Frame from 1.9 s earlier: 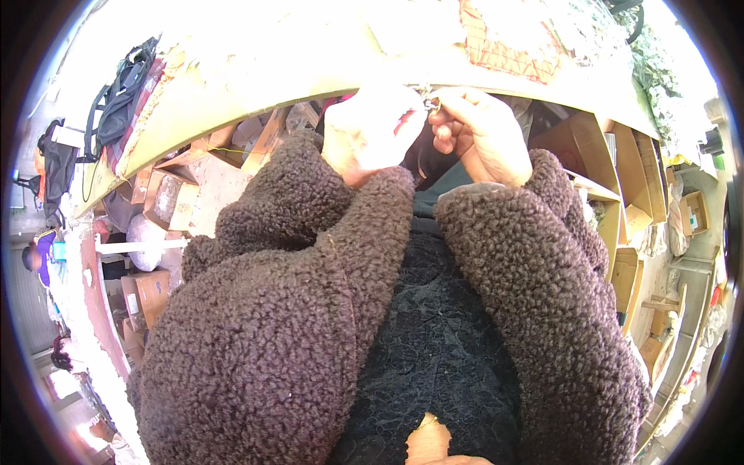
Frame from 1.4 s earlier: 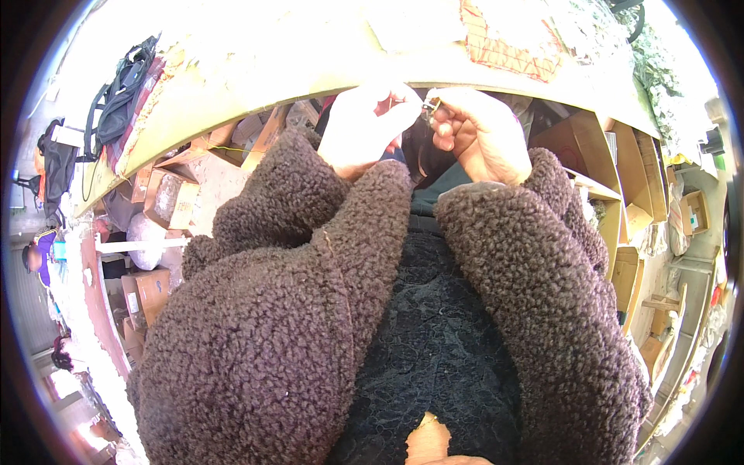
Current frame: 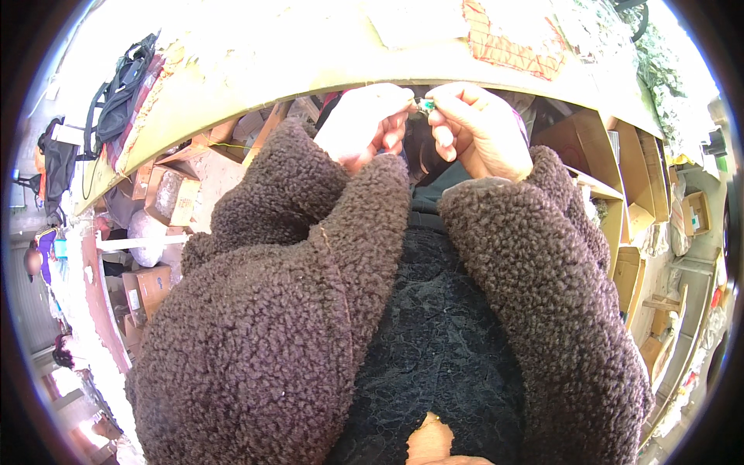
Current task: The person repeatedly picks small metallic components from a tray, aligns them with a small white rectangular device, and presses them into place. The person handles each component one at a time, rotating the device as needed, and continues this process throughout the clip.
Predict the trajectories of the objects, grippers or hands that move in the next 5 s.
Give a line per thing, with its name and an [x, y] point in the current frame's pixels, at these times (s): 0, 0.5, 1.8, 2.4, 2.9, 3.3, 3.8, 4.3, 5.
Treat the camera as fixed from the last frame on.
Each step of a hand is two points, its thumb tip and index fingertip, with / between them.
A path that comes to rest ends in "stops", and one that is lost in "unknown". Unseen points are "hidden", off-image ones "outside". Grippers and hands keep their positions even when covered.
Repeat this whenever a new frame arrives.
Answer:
small metallic trinket with string: [425, 106] [423, 94] [426, 106] [428, 121] [427, 114] [425, 104] [427, 100] [428, 104] [431, 115]
left hand: [406, 93]/[411, 109] [398, 87]/[412, 79] [418, 117]/[424, 100] [421, 122]/[428, 102] [415, 102]/[424, 107] [409, 97]/[424, 118] [413, 92]/[427, 123] [400, 87]/[412, 98] [419, 102]/[429, 102]
right hand: [443, 96]/[435, 101] [467, 89]/[459, 81] [438, 124]/[436, 115] [436, 133]/[432, 123] [441, 116]/[447, 103] [434, 122]/[446, 105] [433, 122]/[448, 113] [467, 120]/[458, 98] [443, 111]/[432, 112]

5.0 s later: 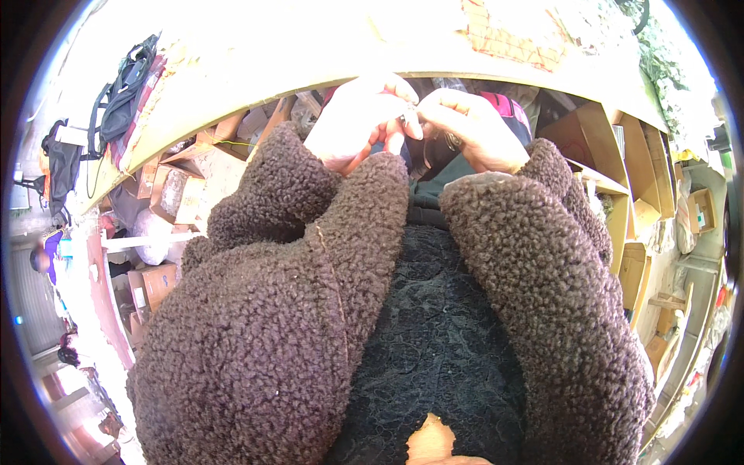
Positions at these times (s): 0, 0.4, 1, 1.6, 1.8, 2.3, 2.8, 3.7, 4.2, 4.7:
small metallic trinket with string: [415, 117] [412, 118] [418, 120] [430, 108] [428, 108] [430, 109] [420, 103] [429, 105] [433, 113] [438, 112]
left hand: [402, 103]/[412, 104] [400, 99]/[419, 103] [405, 107]/[426, 110] [423, 109]/[425, 117] [420, 108]/[424, 121] [418, 109]/[430, 125] [408, 100]/[420, 117] [418, 108]/[427, 119] [420, 105]/[436, 123] [428, 108]/[428, 108]
right hand: [428, 113]/[417, 115] [425, 127]/[426, 112] [436, 121]/[440, 109] [441, 120]/[442, 107] [444, 132]/[437, 123] [452, 120]/[441, 105] [440, 129]/[432, 121] [439, 115]/[442, 113] [446, 116]/[444, 105] [445, 113]/[447, 107]

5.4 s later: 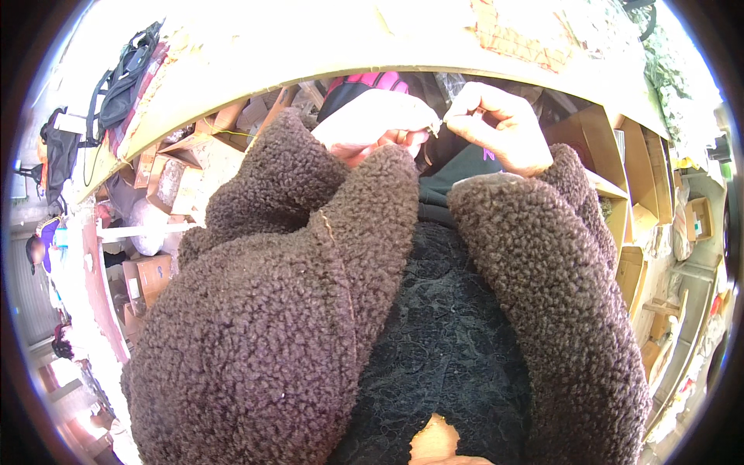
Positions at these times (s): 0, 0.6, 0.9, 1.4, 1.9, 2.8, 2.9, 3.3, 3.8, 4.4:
left hand: [422, 107]/[429, 123] [428, 113]/[442, 126] [431, 109]/[430, 122] [438, 121]/[421, 142] [442, 118]/[438, 131] [434, 117]/[440, 120] [434, 119]/[442, 119] [438, 126]/[433, 135] [441, 118]/[439, 123] [448, 123]/[441, 126]
right hand: [452, 129]/[448, 122] [451, 119]/[447, 117] [450, 116]/[448, 115] [454, 139]/[452, 131] [455, 121]/[457, 114] [460, 127]/[463, 118] [460, 128]/[463, 121] [454, 141]/[456, 132] [460, 128]/[461, 122] [457, 119]/[459, 109]

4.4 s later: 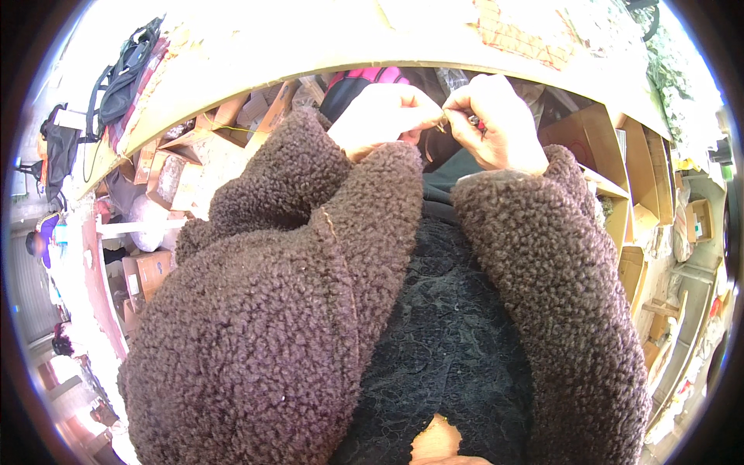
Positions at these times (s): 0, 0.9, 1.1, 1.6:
small metallic trinket with string: [443, 121] [442, 119] [445, 112] [449, 101]
left hand: [440, 118]/[433, 122] [420, 113]/[441, 105] [427, 123]/[441, 101] [442, 100]/[449, 108]
right hand: [450, 115]/[451, 105] [462, 119]/[461, 114] [482, 85]/[470, 92] [440, 102]/[410, 110]

